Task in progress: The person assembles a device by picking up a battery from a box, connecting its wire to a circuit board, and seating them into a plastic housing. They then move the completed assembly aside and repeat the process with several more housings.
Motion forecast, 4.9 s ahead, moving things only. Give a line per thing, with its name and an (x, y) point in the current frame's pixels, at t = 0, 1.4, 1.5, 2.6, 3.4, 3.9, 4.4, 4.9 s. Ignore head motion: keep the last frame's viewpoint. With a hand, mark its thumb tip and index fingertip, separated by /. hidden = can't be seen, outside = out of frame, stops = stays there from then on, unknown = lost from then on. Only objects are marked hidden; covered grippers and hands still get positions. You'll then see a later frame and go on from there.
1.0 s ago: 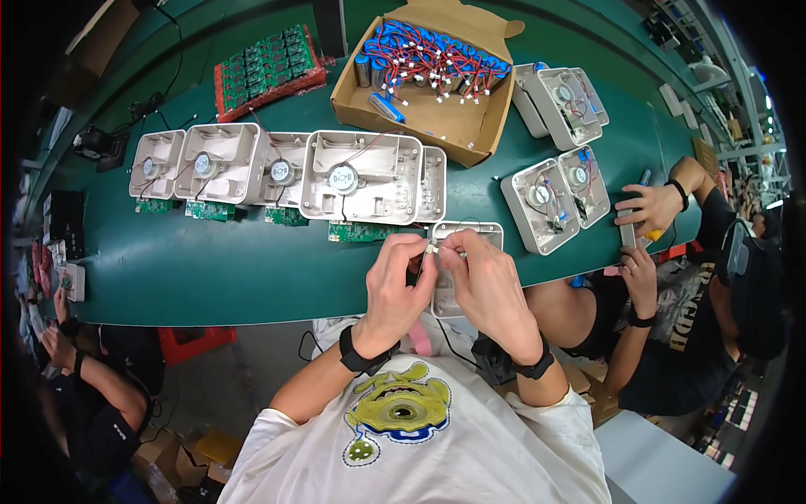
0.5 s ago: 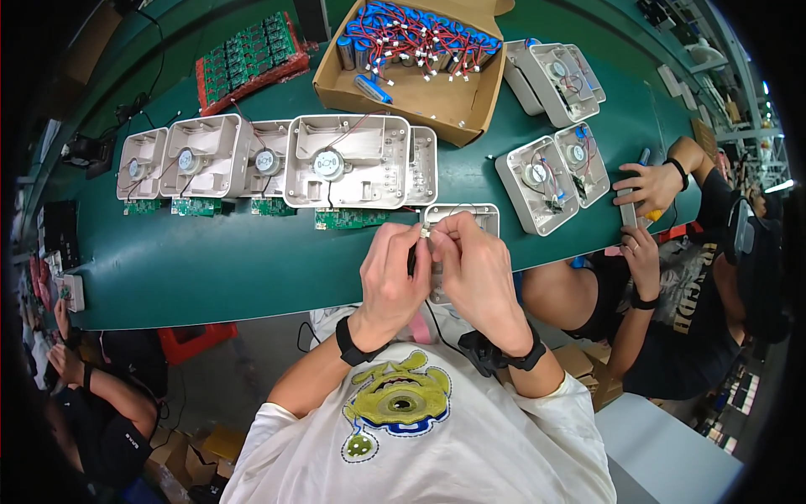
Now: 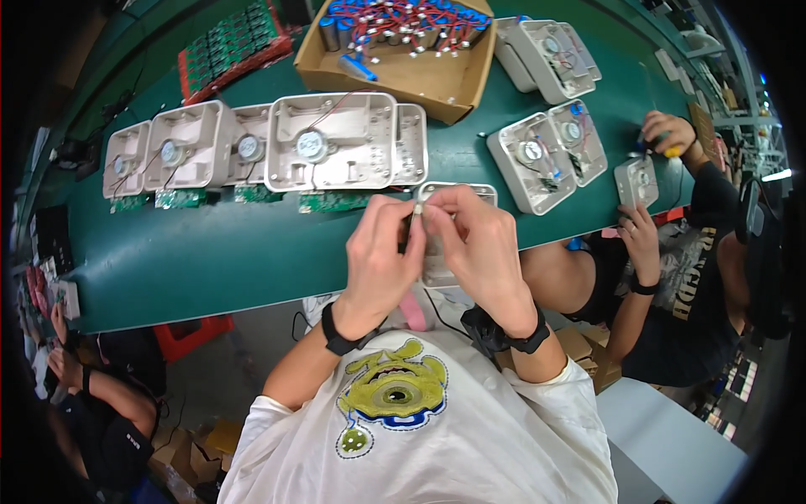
white plastic housing with speaker: (456, 233) (551, 146) (556, 151) stops
white plastic housing with speaker: (331, 141) (331, 141) (331, 141) (465, 220) (458, 222) stops
small green circuit board: (414, 215) hidden hidden (557, 163) stops
small green circuit board: (338, 202) (338, 202) (338, 202) (422, 244) (398, 213) (401, 212) (405, 215) (418, 223)
left hand: (416, 221)/(414, 204) (322, 240)/(327, 222) (297, 229)/(288, 207) (427, 248)/(420, 236) (396, 222)/(398, 207) (399, 221)/(401, 204) (406, 225)/(401, 211) (415, 232)/(407, 216)
right hand: (440, 209)/(443, 199) (525, 161)/(556, 132) (487, 170)/(517, 131) (468, 270)/(475, 265) (506, 213)/(491, 202) (513, 195)/(499, 189) (448, 241)/(451, 242) (437, 224)/(443, 222)

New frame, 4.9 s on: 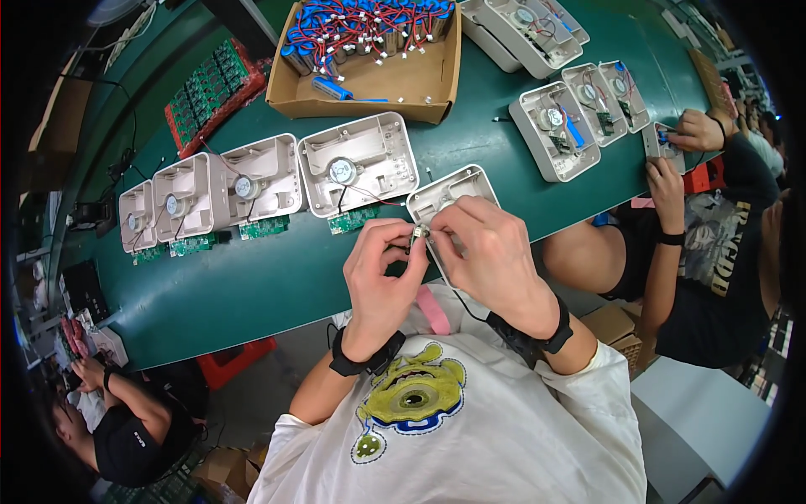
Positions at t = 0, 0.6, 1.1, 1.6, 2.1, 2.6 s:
bunch of blue wired batteries: (433, 18) (433, 18) (433, 18) (433, 18) (426, 19) (412, 49)
right hand: (440, 231)/(444, 228) (441, 233)/(446, 228) (438, 236)/(443, 233) (458, 146)/(454, 129) (440, 20)/(429, 10) (463, 33)/(445, 24)

